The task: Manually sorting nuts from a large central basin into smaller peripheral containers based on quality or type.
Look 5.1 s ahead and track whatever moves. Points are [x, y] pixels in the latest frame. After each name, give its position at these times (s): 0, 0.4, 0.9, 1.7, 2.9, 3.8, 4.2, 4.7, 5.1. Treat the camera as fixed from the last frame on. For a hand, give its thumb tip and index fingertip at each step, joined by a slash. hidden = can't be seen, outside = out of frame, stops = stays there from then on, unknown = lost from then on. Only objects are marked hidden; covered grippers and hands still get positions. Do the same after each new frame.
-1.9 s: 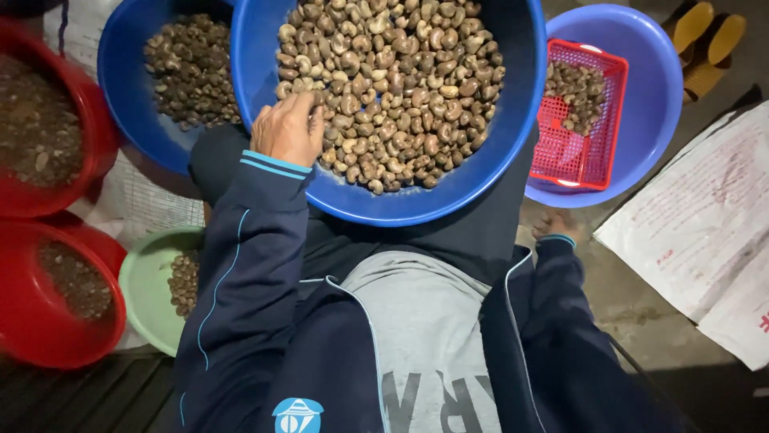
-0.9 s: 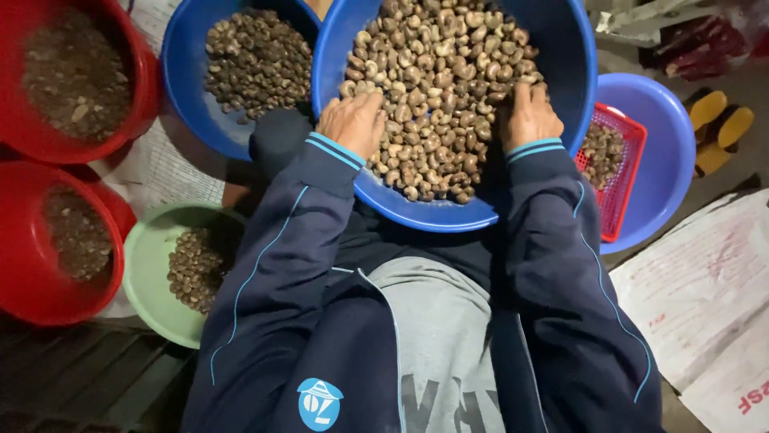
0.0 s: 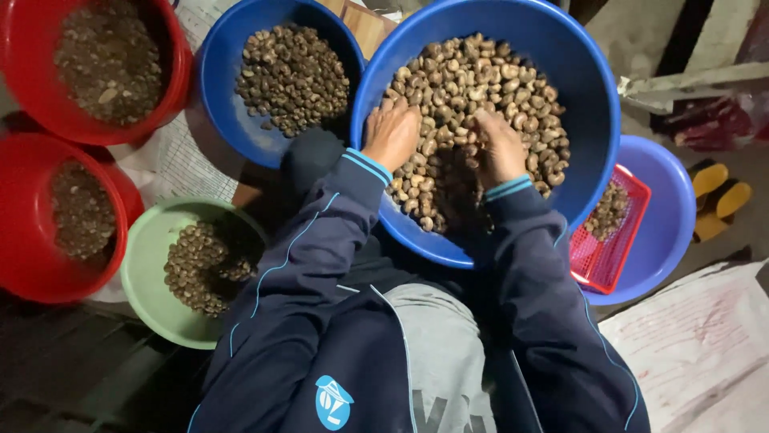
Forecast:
left hand: [419, 120]/[411, 124] [430, 98]/[427, 84] [414, 107]/[415, 92] [414, 82]/[424, 82] [408, 61]/[423, 63] [425, 134]/[430, 109] [426, 124]/[425, 119] [457, 82]/[459, 87] [422, 54]/[427, 63]
right hand: [484, 108]/[479, 121] [429, 121]/[435, 93] [429, 131]/[432, 101] [458, 91]/[467, 76] [423, 137]/[433, 117] [485, 85]/[486, 81] [458, 85]/[473, 82] [514, 67]/[501, 77] [458, 87]/[460, 65]

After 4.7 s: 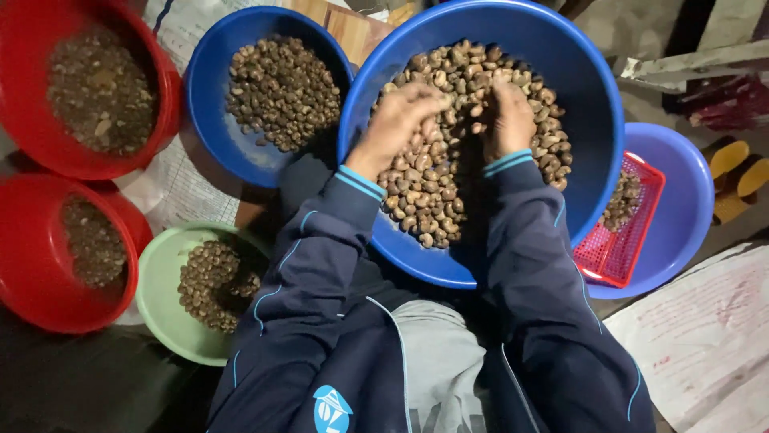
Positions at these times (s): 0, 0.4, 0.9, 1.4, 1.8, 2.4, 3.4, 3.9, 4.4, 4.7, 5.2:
handful of brown cashew nuts: [483, 114] [495, 120] [512, 127] [474, 145] [446, 158] [429, 176] [602, 238] hidden hidden hidden hidden
left hand: [442, 101]/[446, 104] [404, 76]/[409, 84] [425, 99]/[427, 86] [445, 95]/[438, 92] [412, 122]/[413, 114] [456, 173]/[455, 165] [413, 174]/[413, 164] [408, 179]/[407, 165] [398, 180]/[401, 168] [396, 178]/[401, 165] [411, 163]/[417, 151]
right hand: [504, 77]/[491, 87] [448, 95]/[449, 73] [534, 104]/[523, 104] [456, 127]/[467, 120] [451, 129]/[446, 134] [440, 137]/[416, 145] [642, 229]/[619, 221] [622, 214]/[630, 217] [431, 197]/[431, 189] [426, 195]/[426, 187] [431, 199]/[436, 175]

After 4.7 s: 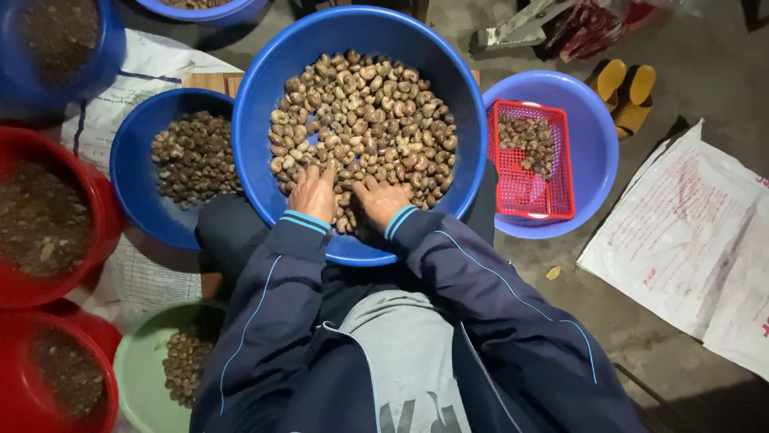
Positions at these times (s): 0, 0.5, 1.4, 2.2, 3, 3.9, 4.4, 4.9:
left hand: [328, 190]/[330, 178] [328, 170]/[330, 159] [351, 191]/[347, 177] [356, 200]/[355, 188] [352, 198]/[345, 183] [324, 159]/[335, 164] [338, 172]/[331, 159] [345, 180]/[337, 168]
right hand: [364, 197]/[362, 190] [360, 195]/[359, 174] [379, 183]/[378, 180] [379, 193]/[385, 184] [421, 134]/[405, 135] [392, 174]/[394, 159] [395, 164]/[395, 151] [397, 153]/[388, 140]

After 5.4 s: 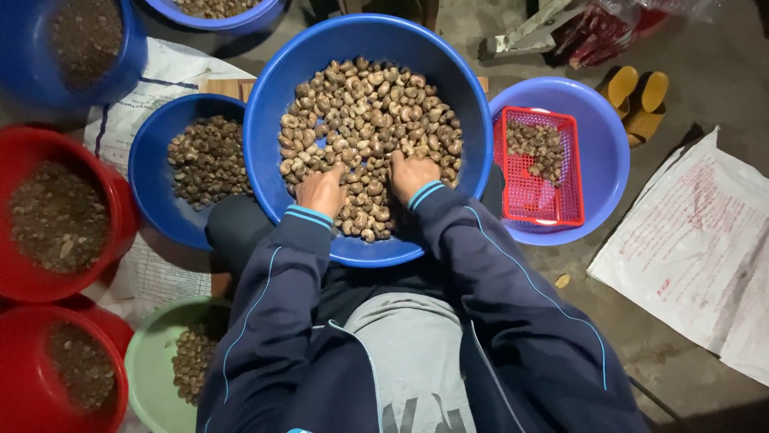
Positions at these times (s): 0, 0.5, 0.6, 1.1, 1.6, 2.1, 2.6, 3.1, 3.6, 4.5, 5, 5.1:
handful of brown cashew nuts: hidden hidden hidden hidden hidden [374, 195] [368, 182] [469, 158] [537, 194] hidden hidden hidden
left hand: [344, 187]/[339, 170] [345, 188]/[342, 175] [343, 186]/[340, 171] [352, 192]/[352, 175] [357, 171]/[351, 169] [315, 144]/[329, 154] [369, 160]/[373, 162] [349, 162]/[347, 150] [331, 187]/[328, 178] [370, 222]/[372, 207] stops
right hand: [390, 166]/[402, 166] [387, 168]/[400, 163] [384, 166]/[394, 160] [383, 135]/[386, 159] [383, 180]/[385, 176] [363, 175]/[362, 178] [379, 150]/[365, 164] [493, 123]/[468, 131] [562, 181]/[548, 193] [396, 207]/[393, 194] [395, 198]/[395, 196] [396, 198]/[397, 194]

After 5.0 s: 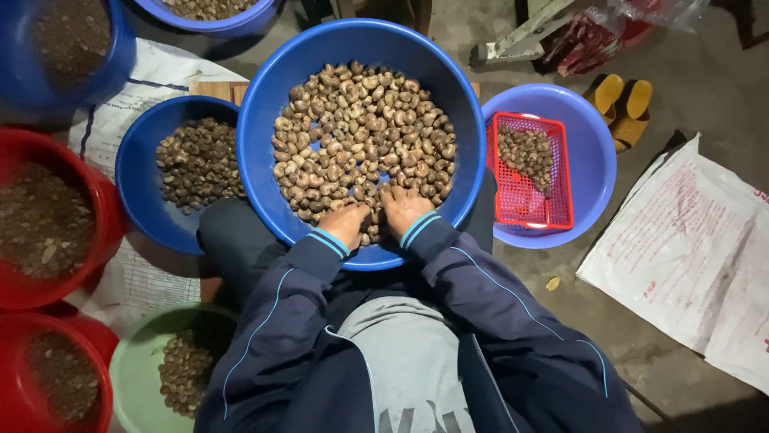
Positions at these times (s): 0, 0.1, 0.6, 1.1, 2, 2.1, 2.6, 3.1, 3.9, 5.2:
left hand: [356, 232]/[365, 211] [359, 230]/[367, 210] [349, 201]/[364, 197] [358, 214]/[357, 191] [368, 206]/[358, 202] [366, 197]/[363, 195] [352, 180]/[355, 179] [357, 209]/[353, 196] [346, 202]/[342, 182] [357, 207]/[353, 194]
right hand: [389, 202]/[389, 200] [389, 202]/[391, 198] [394, 194]/[386, 187] [391, 207]/[400, 191] [395, 170]/[392, 180] [397, 154]/[391, 164] [392, 195]/[399, 180] [391, 205]/[395, 195] [393, 157]/[377, 170] [409, 161]/[400, 165]

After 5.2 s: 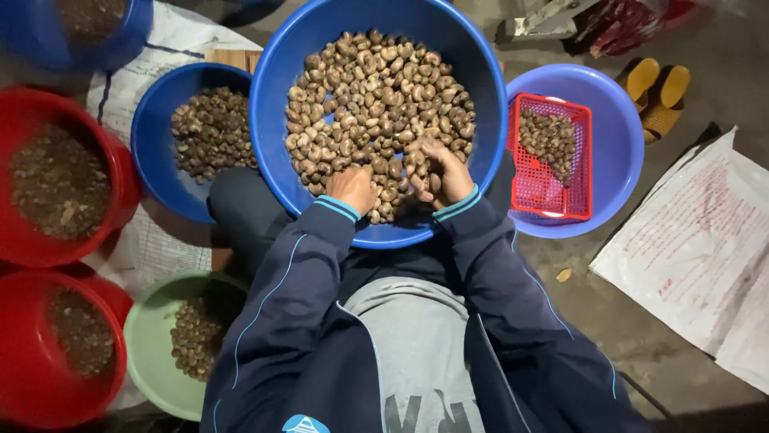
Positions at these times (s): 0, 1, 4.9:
handful of brown cashew nuts: [423, 172] [468, 157] hidden
left hand: [369, 186]/[366, 173] [391, 169]/[406, 153] [395, 182]/[390, 147]
right hand: [426, 141]/[416, 145] [492, 119]/[465, 129] [637, 128]/[602, 84]

